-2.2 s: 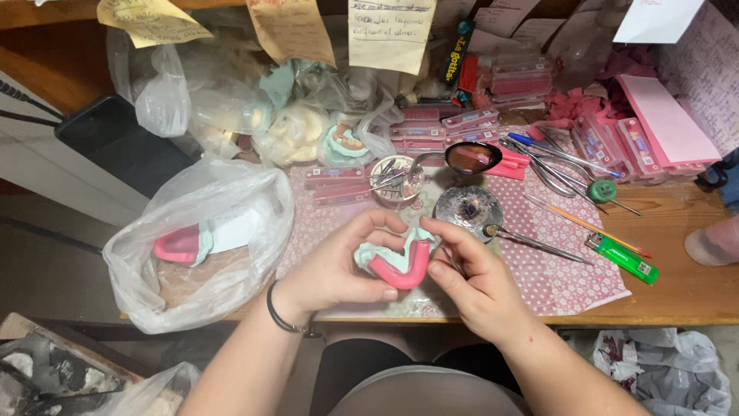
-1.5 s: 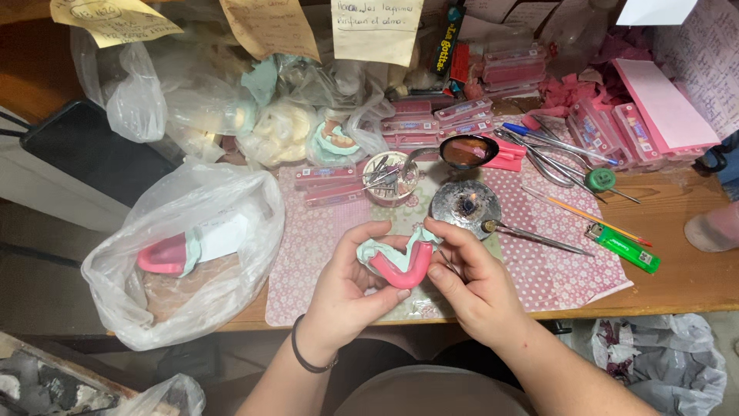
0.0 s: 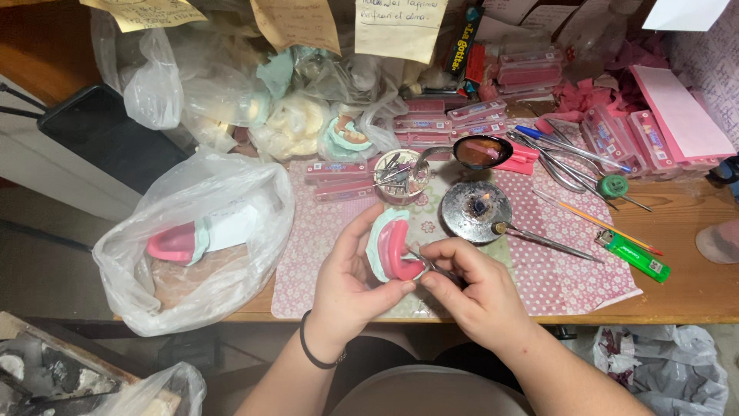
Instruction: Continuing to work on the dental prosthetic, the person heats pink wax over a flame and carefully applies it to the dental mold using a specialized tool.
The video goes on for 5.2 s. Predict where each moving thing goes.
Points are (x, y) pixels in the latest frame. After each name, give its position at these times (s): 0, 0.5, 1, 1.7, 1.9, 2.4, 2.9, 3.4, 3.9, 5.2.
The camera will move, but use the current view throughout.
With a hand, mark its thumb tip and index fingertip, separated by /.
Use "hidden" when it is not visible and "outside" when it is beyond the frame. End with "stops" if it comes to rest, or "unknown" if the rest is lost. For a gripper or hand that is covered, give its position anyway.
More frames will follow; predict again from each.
green dental cast with pink wax rim: (393, 248) (390, 245) (399, 242) (436, 219) (433, 223) (433, 224) (423, 227) (421, 235) (424, 229) (425, 230)
metal wax spatula: (554, 245) (554, 245) (555, 243) (559, 223) (558, 226) (551, 226) (552, 231) (555, 231) (556, 180) (531, 257)
flat gray carving knife: (433, 266) (577, 204) (588, 210) stops
left hand: (414, 284)/(382, 207) (409, 280)/(373, 205) (416, 281)/(385, 205) (449, 258)/(421, 182) (442, 262)/(419, 186) (440, 262)/(423, 187) (436, 265)/(405, 180) (440, 265)/(407, 184) (433, 255)/(407, 189) (419, 245)/(411, 198)
right hand: (426, 279)/(424, 256) (597, 217)/(593, 199) (553, 253)/(562, 250) (529, 217)/(520, 202) (543, 219)/(525, 209) (548, 224)/(534, 216) (545, 227)/(534, 220) (547, 226)/(535, 221) (552, 174)/(534, 169) (529, 259)/(506, 252)

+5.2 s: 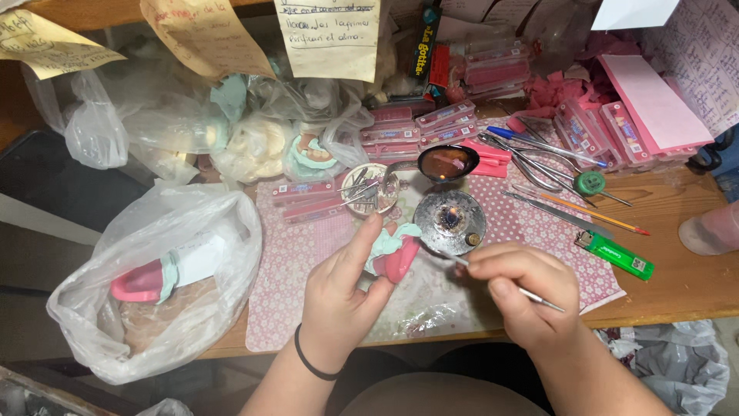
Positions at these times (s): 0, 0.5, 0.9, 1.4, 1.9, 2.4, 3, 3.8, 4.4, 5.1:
metal wax spatula: (499, 280) (513, 260) (520, 236) (520, 237) (521, 239) (522, 240) (525, 242) (520, 241) (524, 244) (491, 286)
left hand: (390, 267)/(373, 222) (394, 267)/(364, 220) (396, 270)/(357, 206) (391, 273)/(354, 206) (394, 273)/(360, 206) (392, 273)/(361, 206) (385, 274)/(364, 208) (385, 273)/(369, 212) (383, 273)/(372, 216) (385, 274)/(384, 223)
right hand: (497, 280)/(476, 271) (517, 261)/(489, 249) (516, 226)/(502, 226) (515, 229)/(502, 229) (514, 231)/(503, 230) (514, 232)/(504, 231) (515, 234)/(505, 231) (514, 234)/(506, 231) (514, 240)/(501, 230) (475, 287)/(452, 275)

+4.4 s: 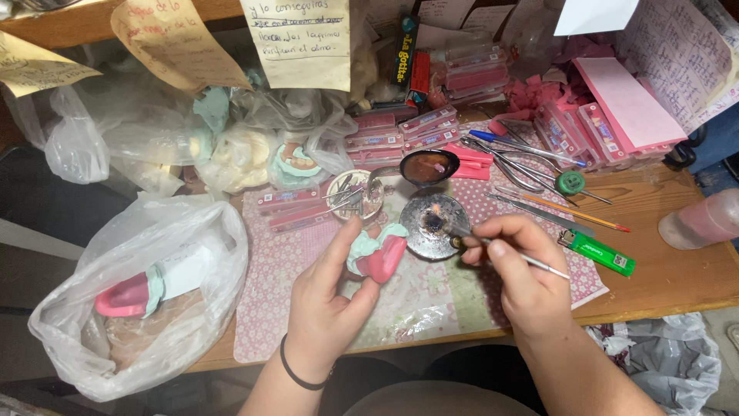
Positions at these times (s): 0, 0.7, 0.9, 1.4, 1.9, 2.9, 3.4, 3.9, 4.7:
metal wax spatula: (503, 246) (470, 289) (467, 292) (464, 284) (471, 284) (466, 296) (448, 310) (457, 313) (458, 298)
left hand: (367, 280)/(354, 223) (369, 280)/(365, 230) (369, 281)/(365, 230) (369, 281)/(363, 230) (370, 282)/(363, 228) (375, 278)/(359, 229) (380, 278)/(362, 238) (376, 275)/(357, 238) (373, 279)/(361, 229)
right hand: (494, 242)/(481, 234) (454, 291)/(433, 279) (454, 296)/(433, 284) (455, 286)/(434, 275) (461, 284)/(440, 273) (458, 299)/(437, 290) (441, 316)/(421, 305) (444, 312)/(422, 301) (452, 304)/(430, 291)

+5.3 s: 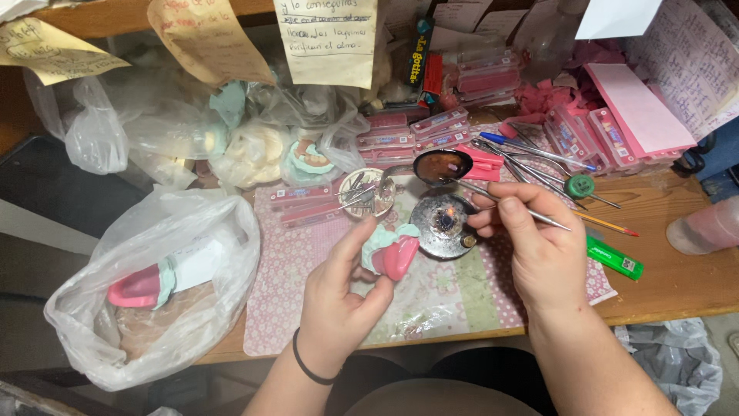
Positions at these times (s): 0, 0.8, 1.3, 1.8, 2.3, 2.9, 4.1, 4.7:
metal wax spatula: (512, 205) (477, 276) (477, 284) (484, 290) (492, 279) (516, 244) stops
left hand: (381, 278)/(370, 223) (381, 276)/(370, 223) (383, 275)/(365, 222) (382, 275)/(365, 225) (386, 277)/(360, 225) (387, 277)/(357, 225) (385, 273)/(348, 229) (385, 273)/(361, 230)
right hand: (504, 197)/(492, 191) (472, 280)/(455, 271) (469, 290)/(452, 278) (475, 295)/(458, 287) (490, 279)/(472, 270) (503, 235)/(496, 232) (506, 238)/(498, 238) (508, 237)/(500, 237)

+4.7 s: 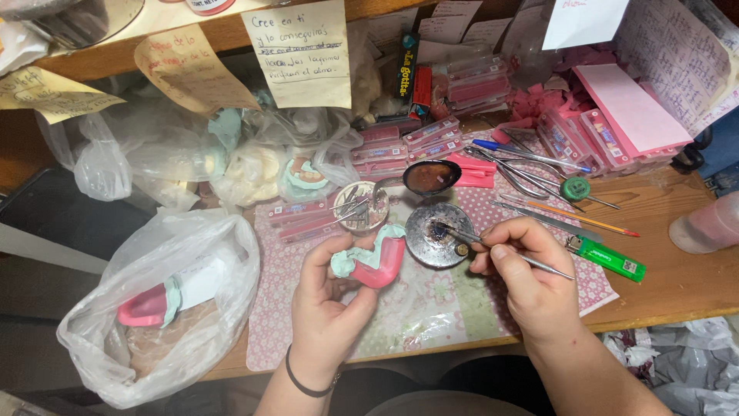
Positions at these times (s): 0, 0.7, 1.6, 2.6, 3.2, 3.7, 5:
metal wax spatula: (506, 252) (483, 300) (434, 315) (437, 330) (435, 301) (435, 308) (434, 307)
left hand: (377, 285)/(350, 244) (369, 286)/(352, 250) (369, 290)/(345, 260) (367, 287)/(344, 257) (364, 287)/(345, 250) (363, 286)/(345, 241) (372, 288)/(349, 264)
right hand: (497, 245)/(490, 245) (478, 308)/(455, 295) (430, 327)/(414, 315) (430, 342)/(411, 320) (439, 316)/(419, 303) stops

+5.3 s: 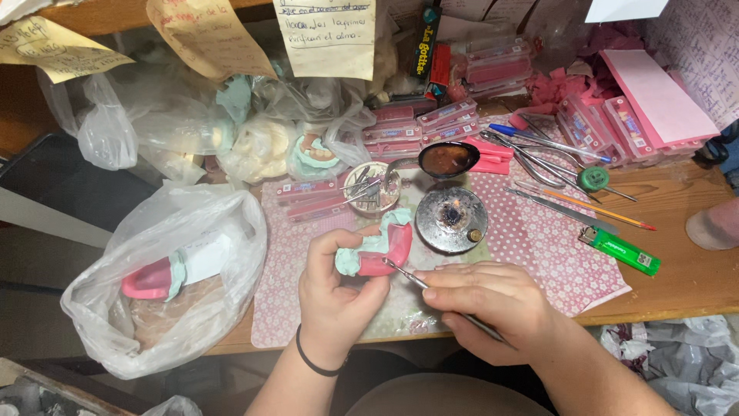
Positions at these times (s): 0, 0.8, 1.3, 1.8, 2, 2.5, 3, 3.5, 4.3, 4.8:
metal wax spatula: (445, 300) (526, 202) (468, 285) (458, 294) (456, 301) (542, 204) (544, 223) (488, 290) (515, 255) (474, 296)
left hand: (382, 270)/(355, 242) (382, 264)/(355, 237) (380, 267)/(357, 241) (384, 272)/(356, 249) (381, 273)/(354, 249) (379, 269)/(353, 243) (383, 264)/(351, 238) (382, 265)/(349, 206) (394, 285)/(373, 211) (397, 283)/(375, 203)
right hand: (447, 313)/(427, 298) (511, 209)/(499, 192) (468, 301)/(449, 282) (457, 308)/(439, 295) (458, 311)/(438, 297) (518, 203)/(509, 186) (518, 228)/(514, 211) (486, 301)/(471, 284) (503, 257)/(495, 240) (471, 336)/(450, 309)

